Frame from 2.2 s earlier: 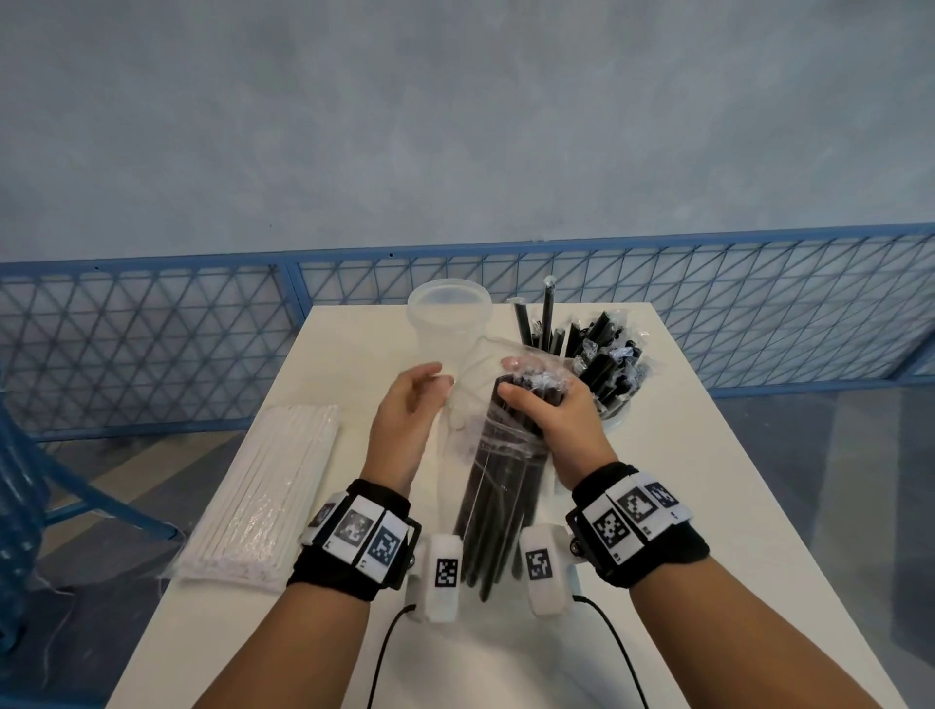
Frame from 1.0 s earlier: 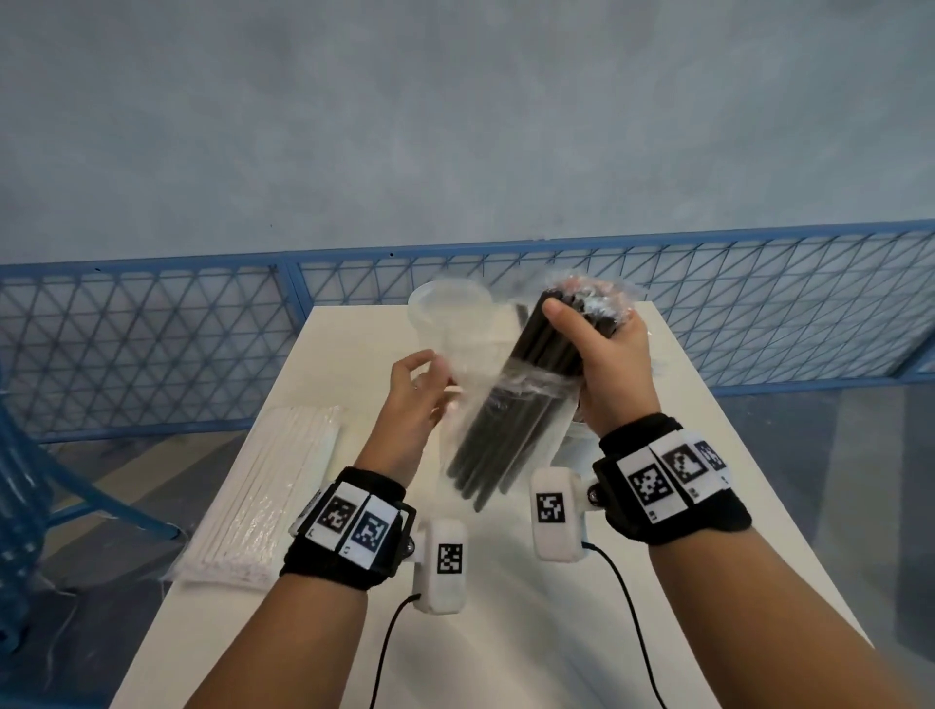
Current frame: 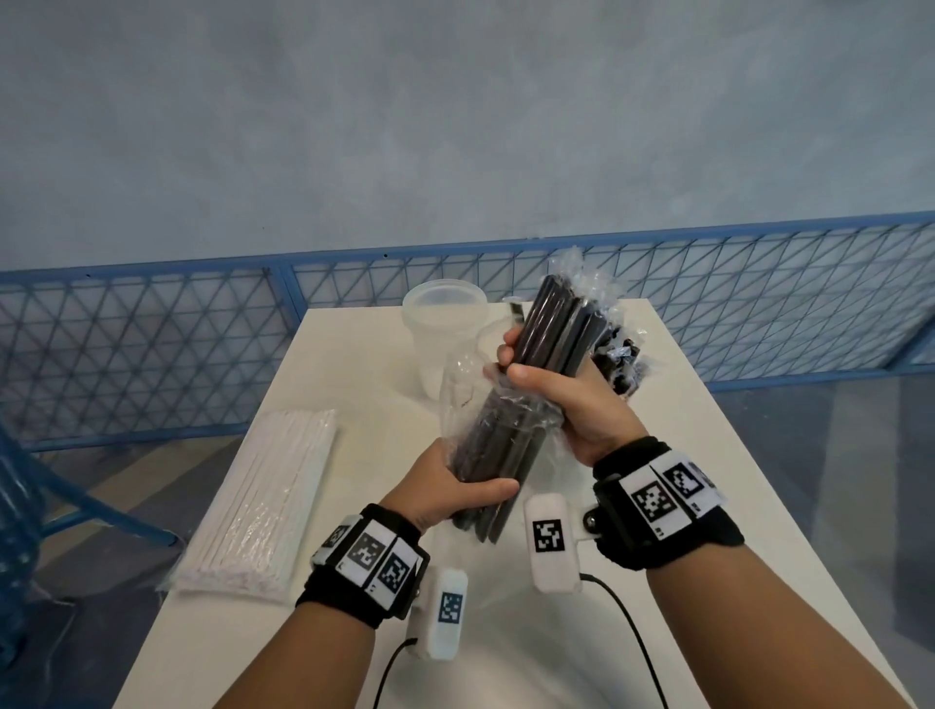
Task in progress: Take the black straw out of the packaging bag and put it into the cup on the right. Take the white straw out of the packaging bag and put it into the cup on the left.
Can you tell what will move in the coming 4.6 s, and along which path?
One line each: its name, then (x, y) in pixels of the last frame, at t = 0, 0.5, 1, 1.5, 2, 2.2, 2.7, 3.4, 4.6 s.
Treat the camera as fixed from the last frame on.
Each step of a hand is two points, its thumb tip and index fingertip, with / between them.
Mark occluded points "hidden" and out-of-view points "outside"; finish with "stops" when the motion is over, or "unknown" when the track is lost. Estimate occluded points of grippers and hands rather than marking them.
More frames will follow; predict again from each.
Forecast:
bundle of black straws: (532, 392) (593, 325) (624, 293) (551, 346) (554, 360) stops
clear plastic bag: (489, 431) (476, 423) (421, 423) (430, 424) (406, 448) (414, 456) (475, 501) (559, 539) (582, 569)
left hand: (521, 484)/(510, 460) (483, 472)/(474, 456) (431, 458)/(428, 457) (443, 454)/(443, 455) (416, 452)/(426, 454) (409, 448)/(435, 450) (478, 532)/(478, 567) (475, 472)/(477, 495) (636, 602)/(593, 518)
right hand: (499, 378)/(503, 340) (586, 277)/(597, 265) (588, 260)/(605, 253) (520, 352)/(540, 332) (505, 388)/(573, 320) (525, 479)/(543, 439) (578, 530)/(588, 505) (662, 550)/(667, 510) (618, 607)/(632, 529)

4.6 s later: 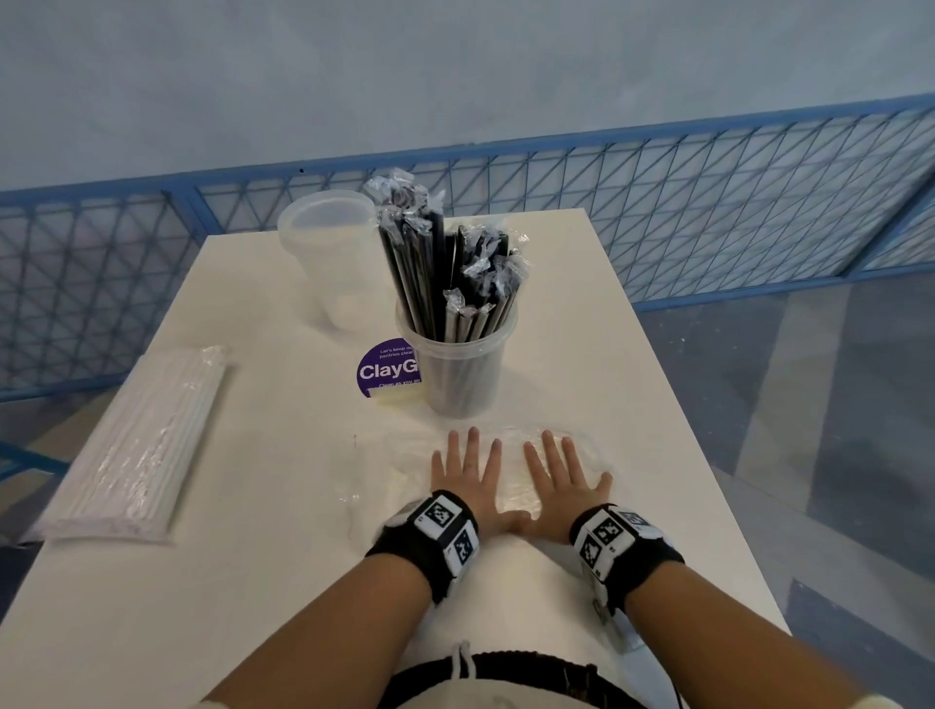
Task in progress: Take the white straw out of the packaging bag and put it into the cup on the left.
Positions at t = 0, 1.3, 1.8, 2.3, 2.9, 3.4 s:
bundle of black straws: (424, 281) (424, 281) (431, 276) (439, 233) (452, 313) (469, 287)
left hand: (522, 517)/(490, 440) (440, 343)/(356, 257) (437, 338)/(439, 275) (462, 261)/(449, 215) (462, 248)/(462, 203) (479, 317)/(442, 205)
right hand: (503, 523)/(529, 448) (473, 391)/(547, 298) (444, 328)/(477, 260) (454, 245)/(492, 188) (442, 272)/(444, 227) (473, 229)/(495, 181)

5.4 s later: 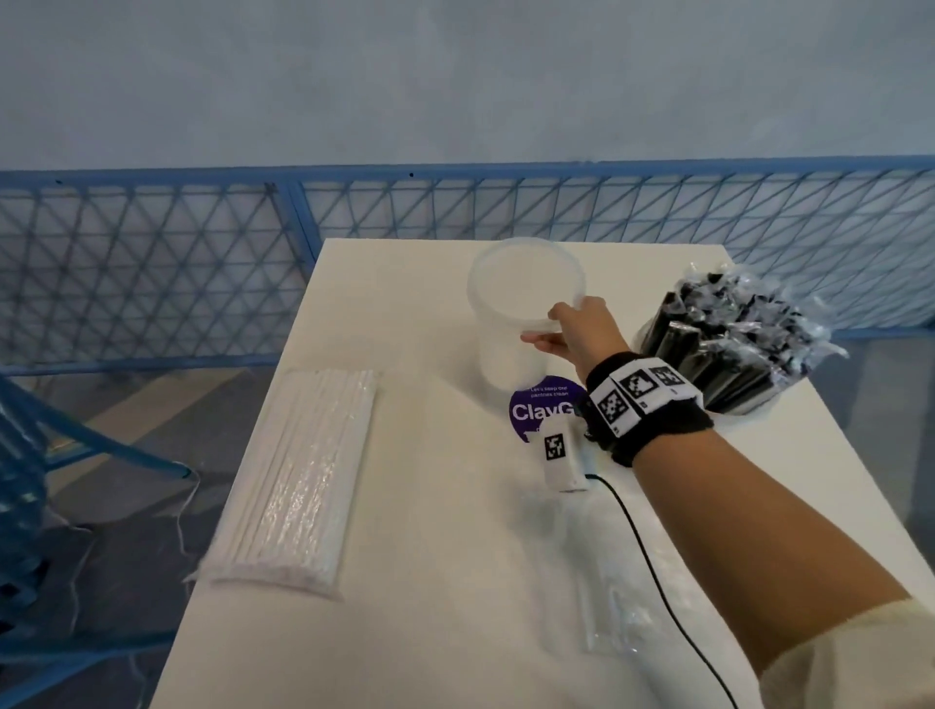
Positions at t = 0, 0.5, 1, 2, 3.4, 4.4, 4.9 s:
bag of white straws: (297, 477) (297, 477) (297, 477) (334, 443) (286, 405) (352, 486) (358, 492)

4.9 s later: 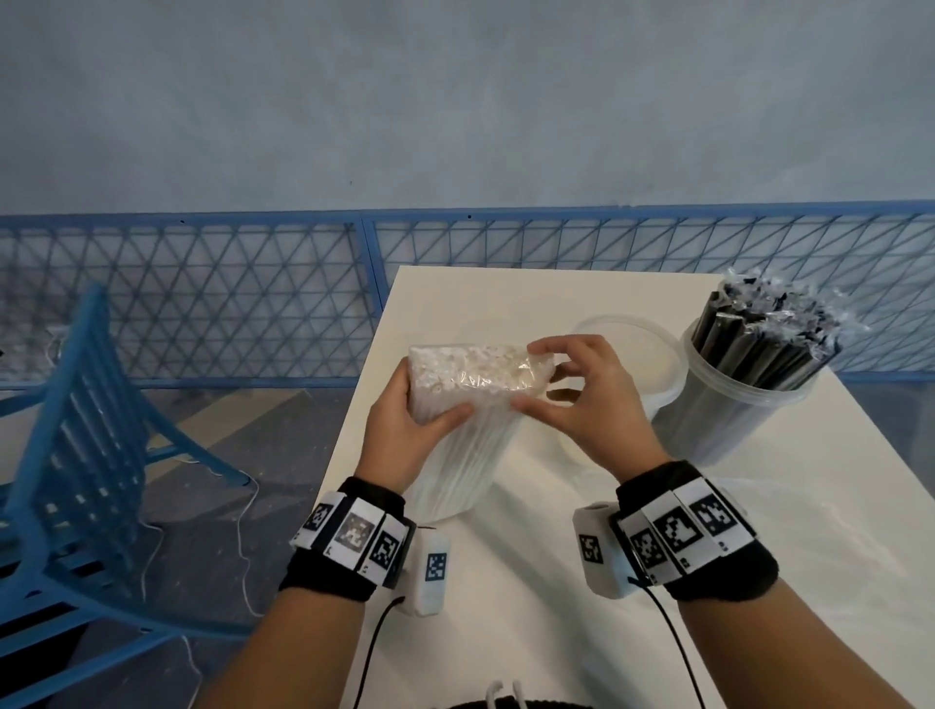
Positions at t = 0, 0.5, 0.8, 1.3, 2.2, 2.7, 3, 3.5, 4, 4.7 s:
left hand: (472, 408)/(445, 367) (465, 412)/(426, 335) (465, 412)/(419, 346) (478, 415)/(430, 359) (482, 407)/(437, 353) (471, 404)/(428, 352) (474, 405)/(436, 350) (476, 403)/(440, 349) (480, 402)/(446, 351) (473, 398)/(434, 349)
right hand: (512, 398)/(527, 350) (508, 380)/(536, 338) (510, 373)/(538, 355) (524, 370)/(526, 376) (534, 361)/(524, 378) (560, 383)/(573, 378) (502, 382)/(492, 356) (482, 360)/(485, 366) (488, 361)/(492, 359) (522, 240)/(536, 223)

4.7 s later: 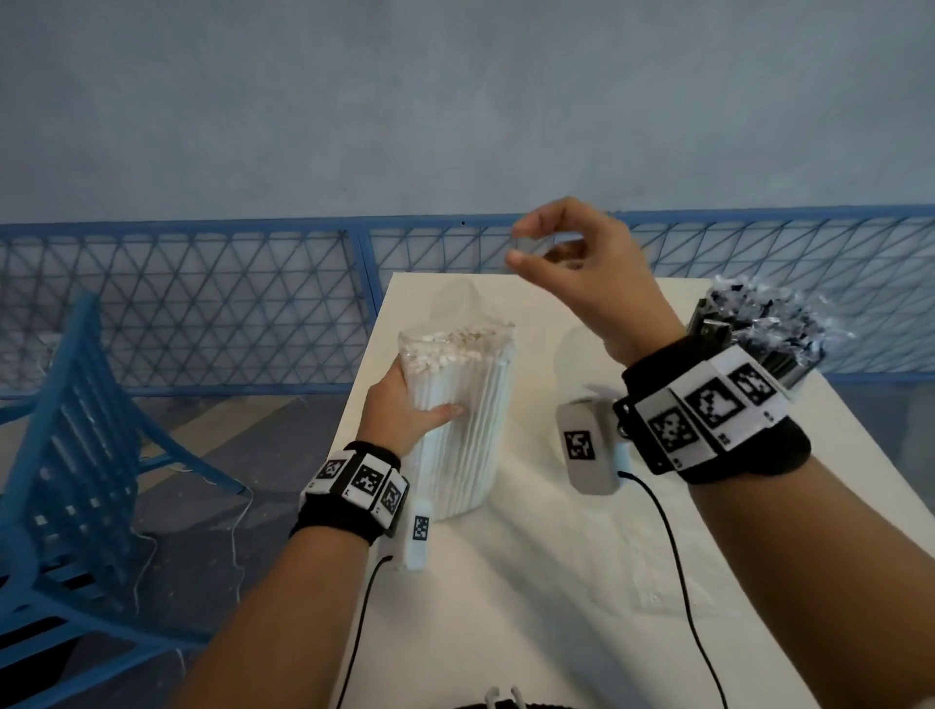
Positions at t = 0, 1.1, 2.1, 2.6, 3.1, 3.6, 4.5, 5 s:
bag of white straws: (459, 417) (463, 416) (470, 427) (470, 427) (467, 429) (465, 429) (465, 437) (466, 440)
bunch of white straws: hidden hidden hidden hidden hidden hidden (487, 340) (510, 317)
left hand: (464, 406)/(426, 357) (472, 422)/(435, 368) (494, 453)/(468, 387) (495, 456)/(479, 407) (498, 456)/(479, 409) (492, 448)/(472, 422) (491, 440)/(463, 422) (492, 436)/(470, 417)
right hand: (509, 251)/(522, 235) (497, 342)/(493, 321) (466, 416)/(455, 376) (473, 401)/(464, 389) (462, 424)/(454, 383) (449, 357)/(455, 333) (464, 292)/(475, 302) (476, 293)/(487, 305)

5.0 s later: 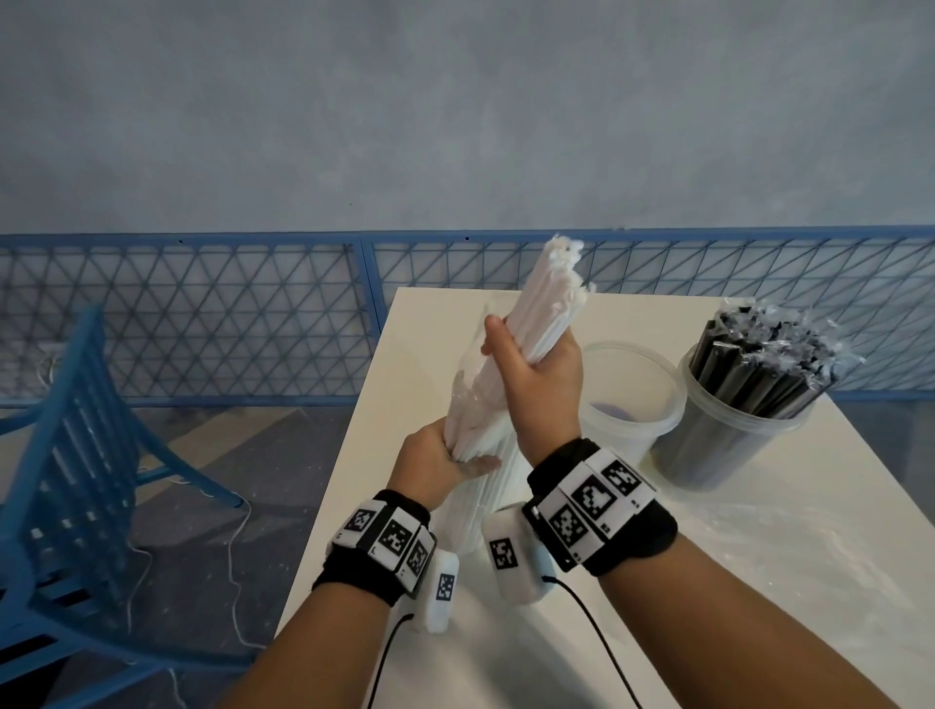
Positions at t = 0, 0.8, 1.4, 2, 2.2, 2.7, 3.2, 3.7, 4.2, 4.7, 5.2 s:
bag of white straws: (475, 460) (489, 439) (485, 438) (492, 445) (472, 447) (478, 445) (483, 445) (481, 444) stops
bunch of white straws: (523, 339) (677, 297) (678, 331) (668, 400) stops
bunch of white straws: hidden hidden hidden hidden hidden hidden hidden hidden hidden (495, 419) (523, 396)
left hand: (501, 457)/(479, 438) (484, 455)/(466, 420) (479, 450)/(464, 417) (486, 461)/(457, 436) (495, 462)/(451, 402) (495, 447)/(463, 399) (502, 453)/(470, 403) (499, 450)/(470, 403) (496, 470)/(464, 404) (507, 475)/(469, 403) (504, 462)/(469, 400)
right hand: (489, 316)/(499, 327) (636, 270)/(635, 281) (651, 306)/(674, 306) (500, 383)/(531, 337) (514, 400)/(504, 350) (500, 411)/(512, 372) (533, 406)/(532, 355) (504, 408)/(520, 360) (473, 415)/(496, 371) (465, 418)/(482, 397) (498, 350)/(518, 349)

